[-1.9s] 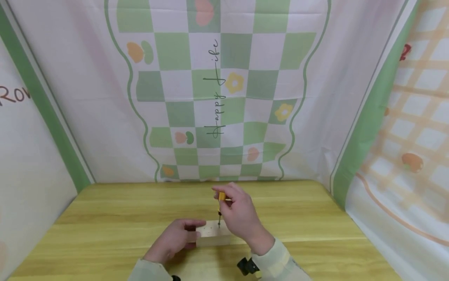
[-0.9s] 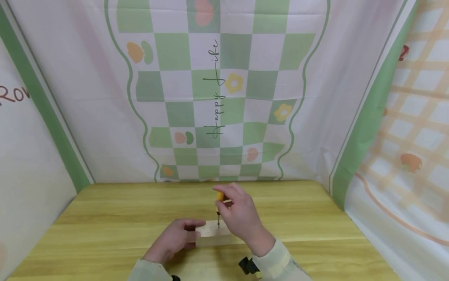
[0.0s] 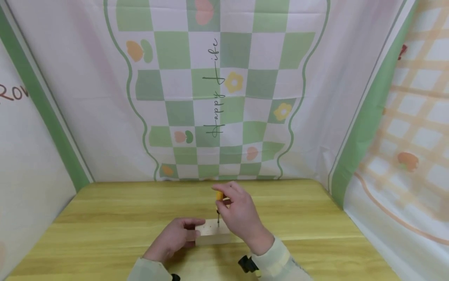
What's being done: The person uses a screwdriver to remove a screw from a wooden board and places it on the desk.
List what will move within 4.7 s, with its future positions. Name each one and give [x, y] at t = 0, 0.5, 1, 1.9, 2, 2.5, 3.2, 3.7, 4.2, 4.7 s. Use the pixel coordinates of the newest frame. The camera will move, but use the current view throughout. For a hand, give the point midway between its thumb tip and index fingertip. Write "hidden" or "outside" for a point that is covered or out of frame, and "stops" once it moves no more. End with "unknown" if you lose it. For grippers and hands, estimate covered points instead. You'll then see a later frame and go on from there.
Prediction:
yellow-handled screwdriver: [219, 205] [220, 205] [222, 204] [221, 204] [221, 204] [222, 204] [268, 206] [300, 241] [297, 246] [298, 247]
right hand: [223, 195] [224, 195] [228, 192] [226, 193] [226, 193] [228, 191] [277, 188] [302, 223] [299, 229] unknown

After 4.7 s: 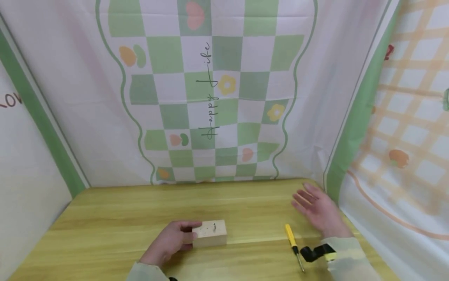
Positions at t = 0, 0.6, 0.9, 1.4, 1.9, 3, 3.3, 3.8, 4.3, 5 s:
left hand: [209, 231] [209, 231] [209, 231] [209, 230] [209, 211] [227, 221] [227, 221] [227, 225] [227, 224] [211, 210]

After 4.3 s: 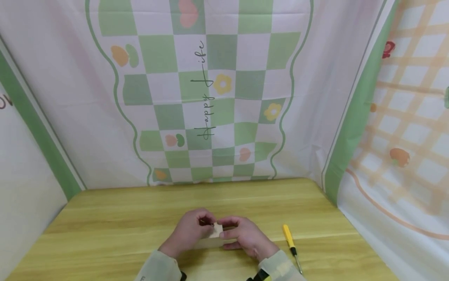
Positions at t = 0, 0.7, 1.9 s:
left hand: [224, 226] [208, 211] [175, 250]

